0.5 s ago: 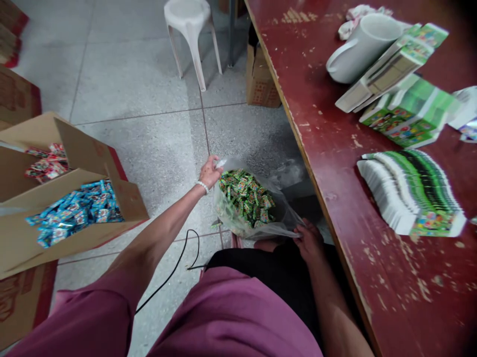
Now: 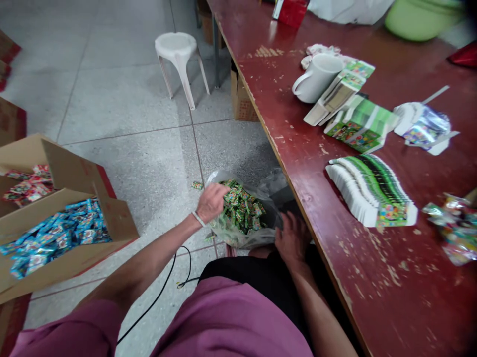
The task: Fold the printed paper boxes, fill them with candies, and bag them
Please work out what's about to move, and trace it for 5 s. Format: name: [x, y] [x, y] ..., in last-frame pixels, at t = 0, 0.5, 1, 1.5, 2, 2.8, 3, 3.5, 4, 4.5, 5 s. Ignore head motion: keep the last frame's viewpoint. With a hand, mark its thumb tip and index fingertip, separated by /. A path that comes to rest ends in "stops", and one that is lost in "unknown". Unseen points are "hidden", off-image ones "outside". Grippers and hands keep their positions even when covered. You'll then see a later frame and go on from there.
clear plastic bag of green boxes: [240, 211] [241, 210] [241, 214] [291, 249] stops
green printed paper box: hidden hidden hidden [411, 210] [414, 219] outside outside outside outside outside outside
left hand: [222, 200]/[231, 189] [228, 231]/[230, 225] [224, 228]/[226, 228] [400, 194]/[399, 174] [394, 227]/[397, 209] unknown
right hand: [277, 230]/[279, 215] [279, 245]/[274, 248] [269, 243]/[266, 228] [349, 301]/[343, 291] [395, 320]/[387, 310] outside outside outside outside outside outside

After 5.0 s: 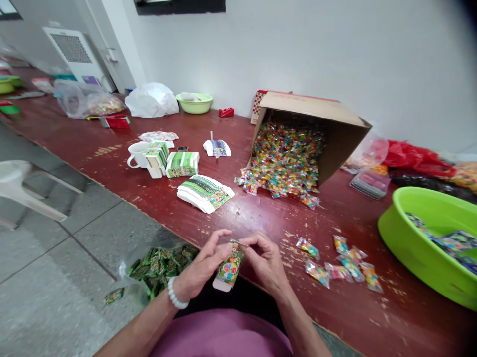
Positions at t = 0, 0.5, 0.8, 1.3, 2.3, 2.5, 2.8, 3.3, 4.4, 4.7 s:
green printed paper box: [230, 265] [231, 271] [232, 273] [228, 276] [226, 273] [226, 276] [209, 289] [188, 274] [226, 257] [230, 246]
wrapped colorful candy: hidden hidden hidden hidden hidden hidden [309, 199] [281, 220] [255, 237] [250, 242]
left hand: [234, 247]/[234, 237] [231, 233]/[246, 235] [237, 237]/[248, 235] [235, 238]/[247, 239] [234, 243]/[240, 240] [229, 246]/[235, 244] [216, 269]/[217, 264] [187, 270]/[192, 260] [239, 258]/[234, 247] [248, 247]/[237, 237]
right hand: [240, 247]/[239, 250] [241, 250]/[242, 253] [241, 252]/[244, 257] [239, 252]/[245, 258] [232, 258]/[230, 259] [253, 234]/[249, 231] [309, 203]/[304, 197] [288, 215]/[286, 212] [262, 230]/[267, 235] [259, 237]/[263, 244]

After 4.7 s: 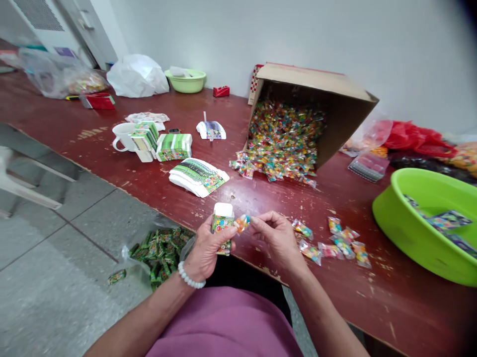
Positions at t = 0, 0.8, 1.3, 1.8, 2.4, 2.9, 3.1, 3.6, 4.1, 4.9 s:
green printed paper box: [222, 228] [221, 233] [232, 248] [222, 250] [225, 263] [217, 254] [218, 255] [218, 258] [217, 255] [209, 259]
wrapped colorful candy: [242, 223] [244, 230] [242, 237] hidden hidden hidden hidden hidden hidden hidden
left hand: [239, 229]/[230, 219] [235, 233]/[230, 225] [245, 255]/[249, 241] [226, 223]/[240, 233] [227, 235]/[239, 241] [220, 230]/[232, 232] [220, 232]/[231, 233] [217, 226]/[234, 226] [214, 222]/[238, 226] [216, 230]/[230, 227]
right hand: [251, 218]/[256, 225] [252, 223]/[253, 225] [248, 228]/[248, 230] [236, 239]/[233, 239] [235, 254]/[236, 249] [231, 244]/[243, 234] [228, 248]/[230, 242] [226, 246]/[224, 244] [226, 237]/[229, 241] [220, 243]/[218, 248]

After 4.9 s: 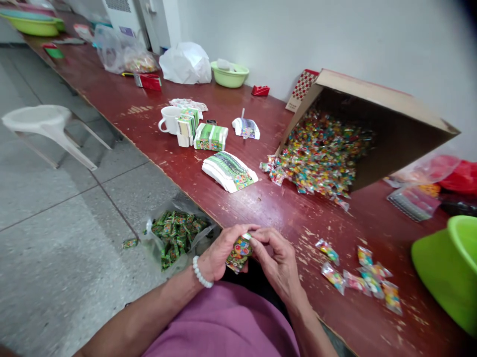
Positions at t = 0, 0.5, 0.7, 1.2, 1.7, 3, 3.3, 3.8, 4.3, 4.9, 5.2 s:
green printed paper box: [239, 253] [239, 249] [236, 246] [218, 232] hidden hidden hidden hidden hidden hidden hidden
green printed paper box: hidden hidden hidden [240, 178] [240, 180] [244, 250] [243, 248] [248, 233] [252, 230] [248, 249] [244, 246]
left hand: [249, 227]/[261, 228] [246, 219]/[259, 233] [243, 218]/[250, 226] [222, 208]/[229, 209] [190, 201]/[192, 198] [239, 251]/[263, 251] [245, 245]/[256, 253] [263, 243]/[259, 238] [248, 230]/[243, 206] [252, 232]/[248, 223] [245, 216]/[260, 240]
right hand: [254, 241]/[250, 245] [251, 239]/[244, 239] [240, 246]/[241, 229] [216, 252]/[222, 211] [240, 181]/[252, 177] [258, 226]/[254, 209] [256, 239]/[256, 204] [252, 226]/[251, 213] [258, 223]/[262, 215] [257, 231]/[259, 230] [259, 230]/[258, 231]

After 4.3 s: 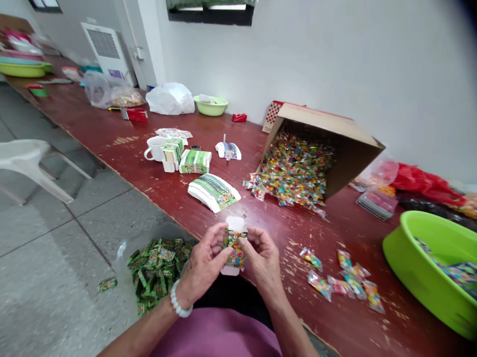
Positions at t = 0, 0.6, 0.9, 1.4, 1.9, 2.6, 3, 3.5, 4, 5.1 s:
green printed paper box: [234, 247] [229, 265] [227, 263] [229, 261] [224, 267] [219, 259] [222, 260] [226, 263] [224, 263] [223, 266]
left hand: [232, 248]/[227, 225] [235, 248]/[231, 241] [228, 234]/[245, 256] [230, 237]/[240, 270] [229, 238]/[246, 253] [220, 232]/[239, 236] [220, 236]/[237, 241] [226, 241]/[239, 262] [224, 239]/[241, 250] [224, 240]/[242, 252]
right hand: [240, 239]/[245, 231] [238, 247]/[242, 246] [240, 246]/[241, 247] [236, 239]/[241, 246] [234, 248]/[232, 249] [228, 249]/[241, 235] [232, 245]/[235, 237] [241, 235]/[238, 242] [235, 249]/[239, 251] [233, 247]/[230, 249]

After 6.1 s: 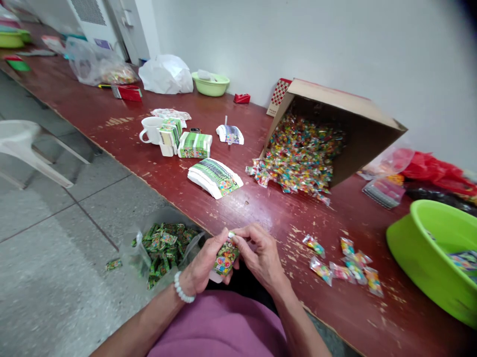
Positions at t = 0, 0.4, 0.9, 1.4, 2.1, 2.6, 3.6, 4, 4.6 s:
green printed paper box: [225, 258] [225, 257] [222, 255] [225, 254] [223, 242] [218, 227] [234, 255] [224, 250] [221, 251]
left hand: [228, 230]/[240, 255] [229, 230]/[236, 263] [225, 227]/[238, 247] [226, 225]/[242, 242] [231, 238]/[228, 227] [213, 221]/[207, 216] [245, 253]/[246, 243] [225, 227]/[235, 235] [223, 229]/[232, 233]
right hand: [235, 238]/[231, 240] [236, 237]/[232, 240] [232, 237]/[233, 241] [241, 234]/[232, 238] [255, 185]/[259, 176] [270, 183]/[266, 187] [252, 233]/[248, 231] [238, 242]/[235, 243] [235, 247]/[235, 243]

